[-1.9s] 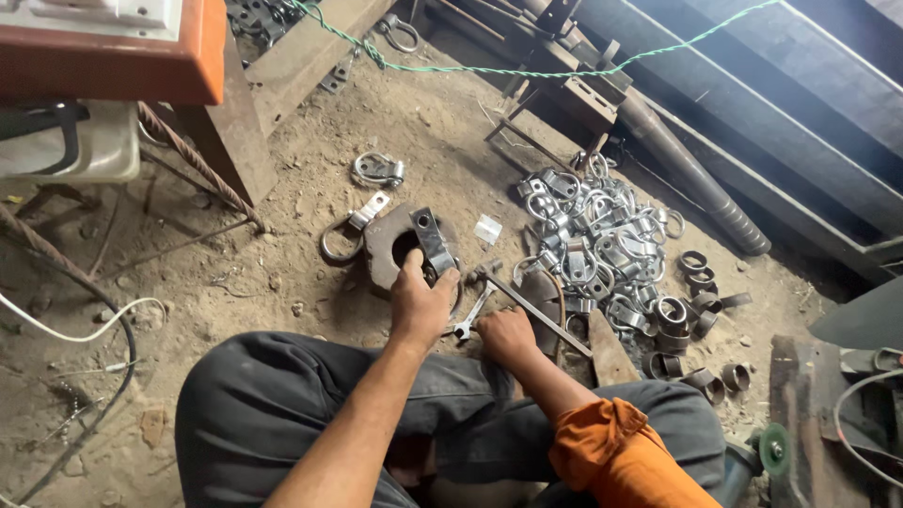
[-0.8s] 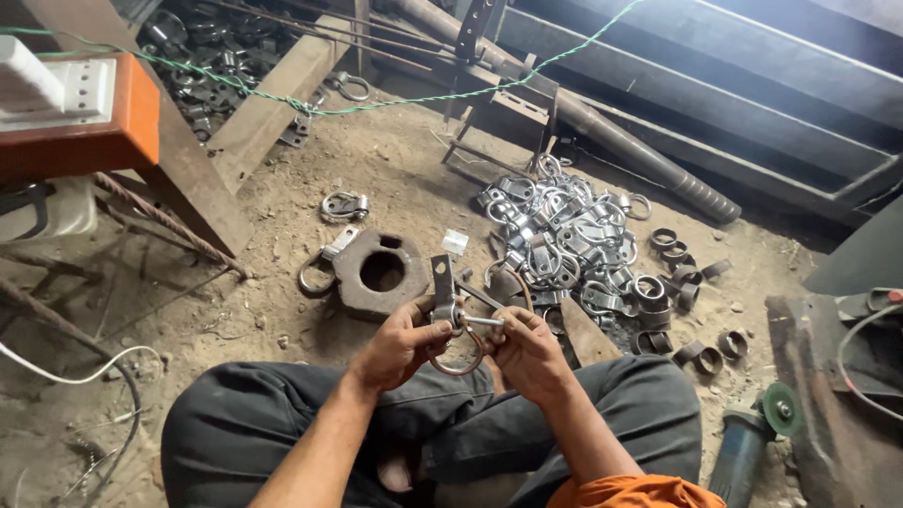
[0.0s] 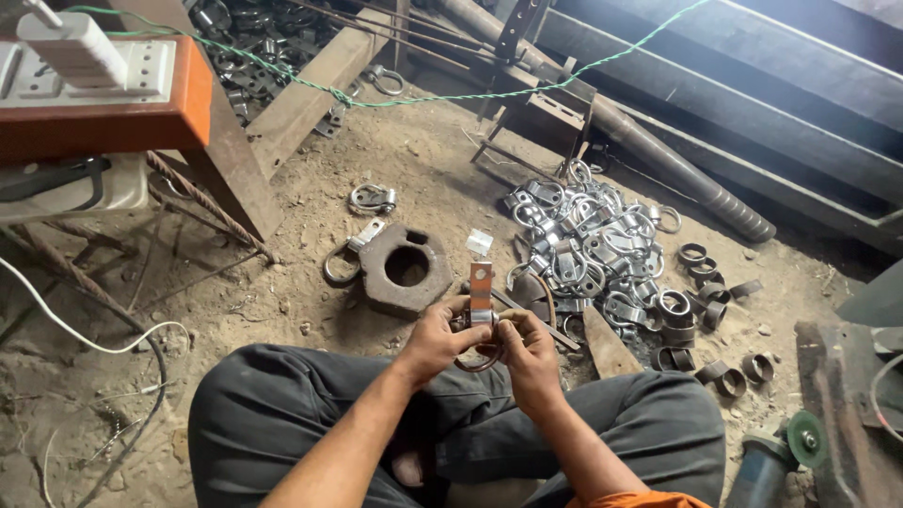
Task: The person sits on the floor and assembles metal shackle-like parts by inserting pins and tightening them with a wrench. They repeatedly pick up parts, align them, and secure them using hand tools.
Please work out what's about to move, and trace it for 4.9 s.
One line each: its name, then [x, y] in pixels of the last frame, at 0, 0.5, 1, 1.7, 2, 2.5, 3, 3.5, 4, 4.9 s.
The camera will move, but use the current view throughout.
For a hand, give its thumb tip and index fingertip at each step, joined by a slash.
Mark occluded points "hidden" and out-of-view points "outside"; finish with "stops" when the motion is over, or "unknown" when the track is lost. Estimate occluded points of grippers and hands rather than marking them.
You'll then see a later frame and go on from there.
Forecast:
steel strap shackle with ring: [480, 310] [482, 303] [467, 310] [413, 317] [407, 316] [413, 302] [441, 290] [469, 303] stops
left hand: [490, 330]/[492, 308] [482, 326]/[492, 309] [469, 303]/[471, 308] [398, 285]/[404, 303] [407, 292]/[410, 308] [418, 287]/[410, 290] [443, 292]/[450, 295] [459, 304]/[472, 299] [473, 307]/[476, 307] [468, 305]/[478, 302]
right hand: [505, 324]/[497, 319] [465, 357]/[489, 305] [528, 330]/[488, 329] [449, 373]/[459, 370] [449, 373]/[470, 379] [462, 349]/[472, 343] [485, 315]/[488, 314] [491, 319]/[494, 306] [495, 306]/[495, 307] [490, 311]/[487, 300]

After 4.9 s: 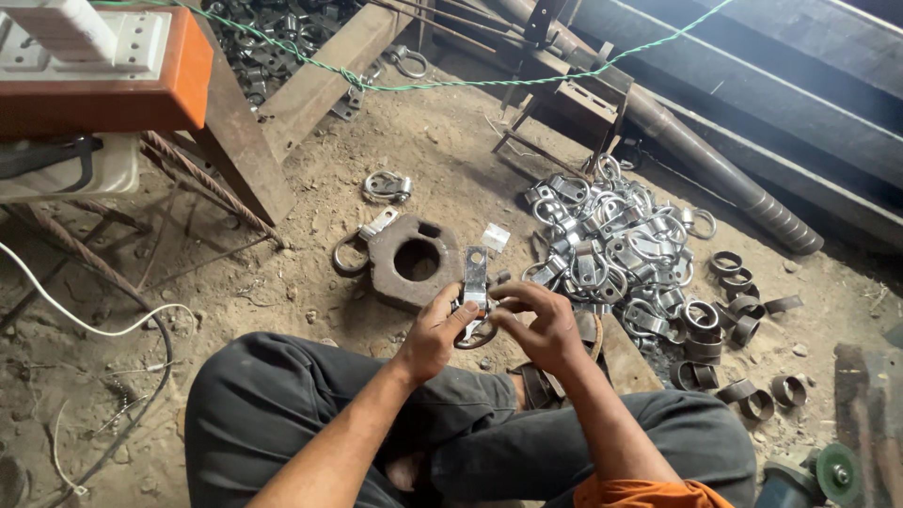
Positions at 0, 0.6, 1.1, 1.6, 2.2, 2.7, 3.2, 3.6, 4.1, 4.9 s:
steel strap shackle with ring: [476, 294] [485, 291] [481, 301] [416, 284] [431, 283] [424, 280] [423, 276] [430, 284] [414, 279] [432, 281]
long dull open-end wrench: [441, 343] [441, 343] [441, 343] [441, 343] hidden hidden [432, 325] [435, 342] [426, 370] [432, 373]
left hand: [472, 303]/[483, 299] [482, 316]/[489, 301] [475, 309]/[457, 272] [398, 266]/[404, 262] [392, 260]/[419, 256] [387, 256]/[410, 253] [382, 258]/[402, 255] [405, 268]/[415, 258] [386, 259]/[400, 258] [415, 261]/[429, 259]
right hand: [494, 310]/[493, 298] [527, 291]/[496, 297] [497, 314]/[501, 281] [463, 346]/[456, 334] [444, 346]/[439, 339] [445, 345]/[443, 329] [441, 341]/[450, 340] [433, 340]/[439, 344] [457, 333]/[455, 327] [463, 340]/[456, 325]

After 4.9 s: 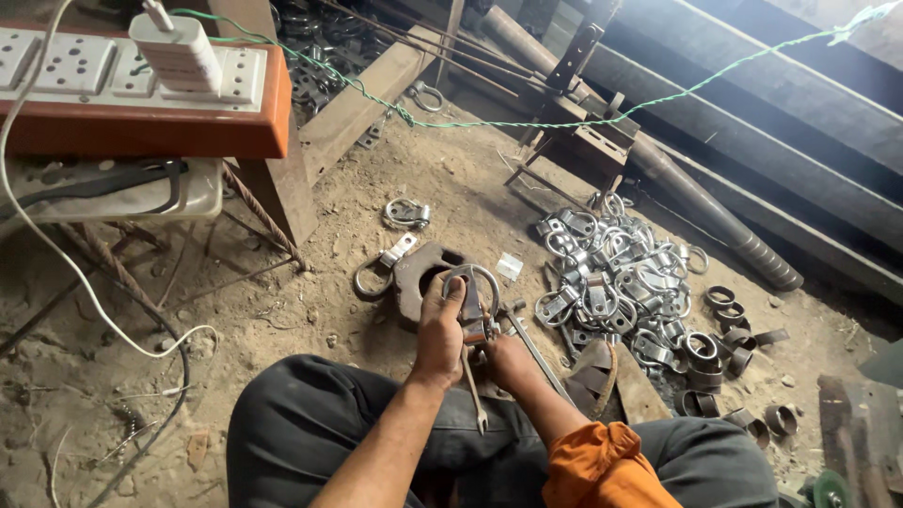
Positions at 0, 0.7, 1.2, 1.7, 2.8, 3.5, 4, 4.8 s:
steel strap shackle with ring: [471, 301] [446, 298] [456, 304] [480, 321] [456, 302] [481, 330] [458, 307] [470, 320]
shiny open-end wrench: hidden [573, 310] [514, 340] [526, 349] [491, 361] [518, 370] [480, 371] [509, 365]
long dull open-end wrench: [474, 389] [456, 382] [457, 395] [461, 413] [459, 382] [452, 417] [446, 389] [448, 410]
left hand: [456, 281]/[467, 279] [424, 273]/[435, 262] [438, 278]/[450, 289] [470, 288]/[484, 301] [439, 289]/[446, 287] [475, 294]/[491, 306] [442, 286]/[451, 284] [461, 290]/[472, 296]
right hand: [478, 360]/[471, 345] [601, 327]/[597, 306] [527, 351]/[515, 352] [532, 356]/[529, 342] [490, 370]/[466, 372] [515, 374]/[519, 377] [481, 372]/[475, 396] [498, 366]/[509, 386]

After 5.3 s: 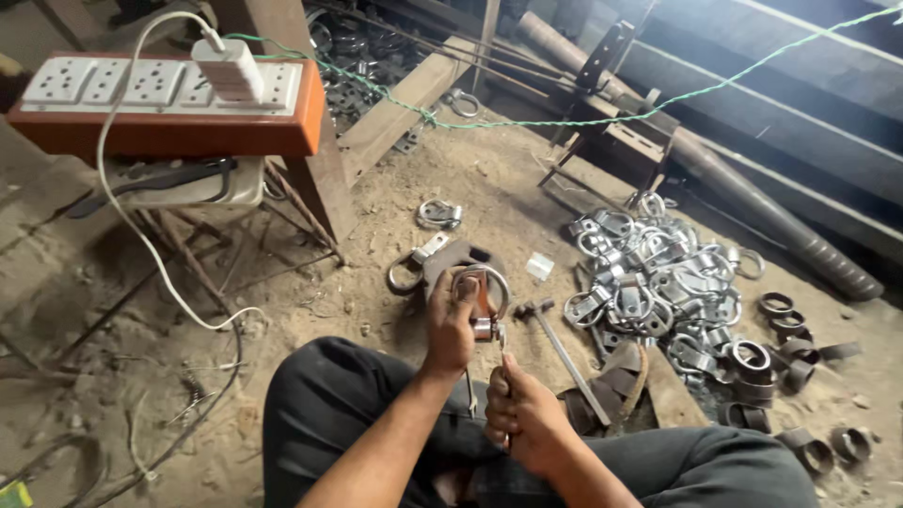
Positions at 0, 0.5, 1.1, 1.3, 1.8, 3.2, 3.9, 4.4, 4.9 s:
steel strap shackle with ring: [481, 302] [495, 320] [489, 316] [488, 314] [489, 312] [477, 307] [499, 330] [482, 316] [477, 308]
shiny open-end wrench: [504, 358] [525, 354] [515, 361] [502, 369] [525, 350] [508, 356] [526, 361] [509, 362] [507, 357]
long dull open-end wrench: [470, 382] [457, 408] [463, 403] [470, 397] [473, 401] [473, 386] [456, 410] [461, 404] [469, 390]
left hand: [471, 280]/[476, 274] [484, 294]/[501, 300] [478, 286]/[500, 295] [477, 286]/[490, 285] [477, 283]/[491, 292] [466, 279]/[475, 288] [492, 297]/[508, 301] [471, 287]/[485, 298] [466, 282]/[478, 287]
right hand: [511, 358]/[508, 392] [525, 356]/[550, 372] [517, 361]/[526, 391] [504, 375]/[496, 406] [525, 355]/[544, 376] [512, 361]/[523, 394] [522, 362]/[541, 374] [512, 359]/[521, 394] [510, 362]/[527, 398]

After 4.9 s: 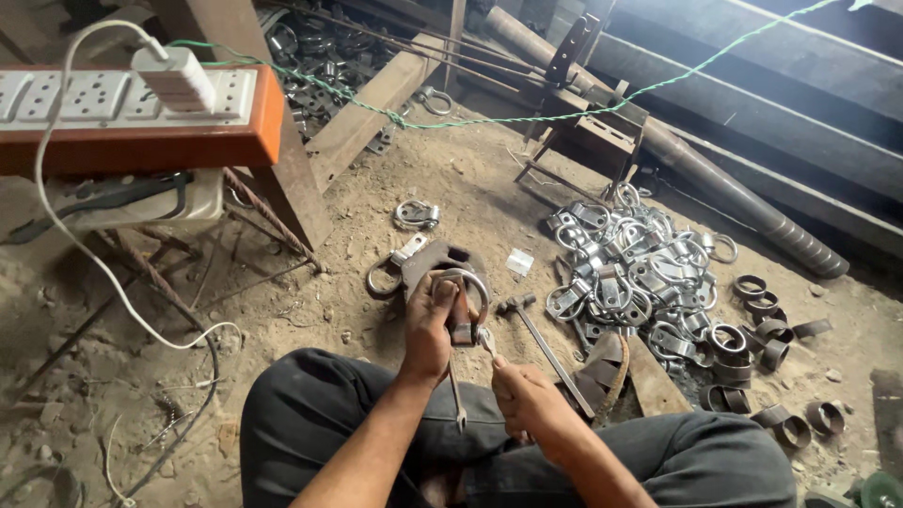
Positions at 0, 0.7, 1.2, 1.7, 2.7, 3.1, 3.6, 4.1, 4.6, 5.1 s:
steel strap shackle with ring: [460, 306] [486, 331] [463, 315] [468, 316] [505, 366] [495, 357] [466, 326] [467, 316] [466, 307] [487, 335]
shiny open-end wrench: [492, 354] [512, 362] [483, 369] [504, 356] [533, 376] [523, 379] [493, 366] [492, 367] [511, 348] [518, 357]
long dull open-end wrench: [456, 389] [439, 417] [450, 402] [446, 409] [434, 431] [437, 439] [456, 425] [464, 408] [454, 399] [447, 424]
left hand: [447, 281]/[461, 285] [482, 299]/[492, 309] [449, 289]/[460, 292] [454, 289]/[470, 296] [516, 335]/[524, 344] [493, 318]/[510, 333] [449, 300]/[464, 307] [456, 295]/[463, 294] [457, 281]/[463, 289] [477, 304]/[491, 311]
right hand: [497, 359]/[514, 393] [508, 363]/[536, 377] [486, 368]/[486, 406] [500, 359]/[525, 378] [526, 395]/[552, 383] [514, 389]/[544, 378] [497, 365]/[512, 401] [501, 363]/[506, 407] [512, 344]/[535, 375] [512, 363]/[543, 368]

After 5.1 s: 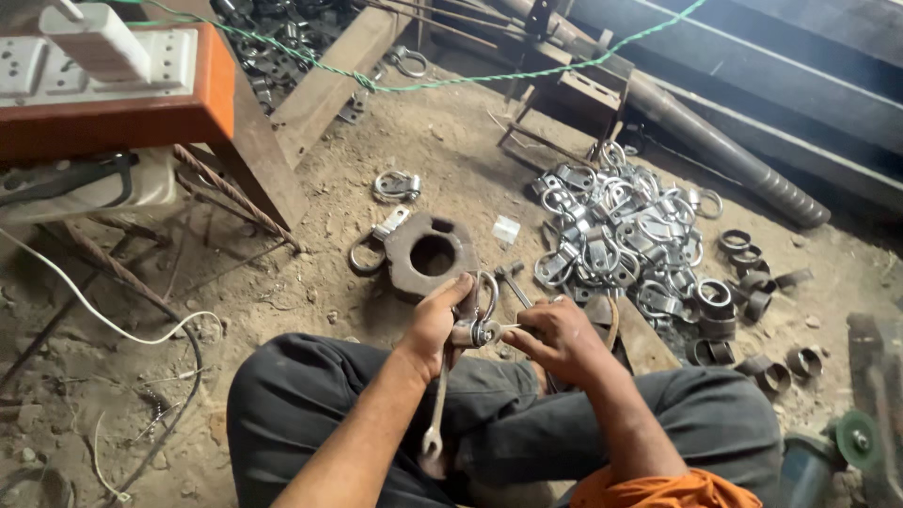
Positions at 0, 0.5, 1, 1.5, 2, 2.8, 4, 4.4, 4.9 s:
steel strap shackle with ring: [477, 308] [476, 321] [454, 299] [454, 290] [477, 305] [464, 294] [464, 298] [458, 290] [433, 281]
shiny open-end wrench: [511, 329] [509, 346] [483, 343] [510, 331] [514, 329] [489, 346] [497, 333] [489, 334] [498, 328]
long dull open-end wrench: [440, 401] [433, 413] [448, 397] [445, 383] [441, 401] [450, 385] [451, 398] [454, 391] [459, 375]
left hand: [465, 276]/[481, 282] [463, 286]/[482, 296] [435, 268]/[451, 279] [447, 260]/[451, 261] [466, 268]/[484, 279] [454, 277]/[458, 270] [446, 266]/[461, 279] [440, 264]/[451, 269] [410, 254]/[421, 253]
right hand: [505, 336]/[536, 338] [498, 350]/[516, 353] [487, 344]/[497, 381] [513, 332]/[522, 370] [509, 335]/[538, 343] [494, 342]/[490, 385] [497, 331]/[521, 361] [489, 336]/[499, 366] [490, 343]/[475, 352]

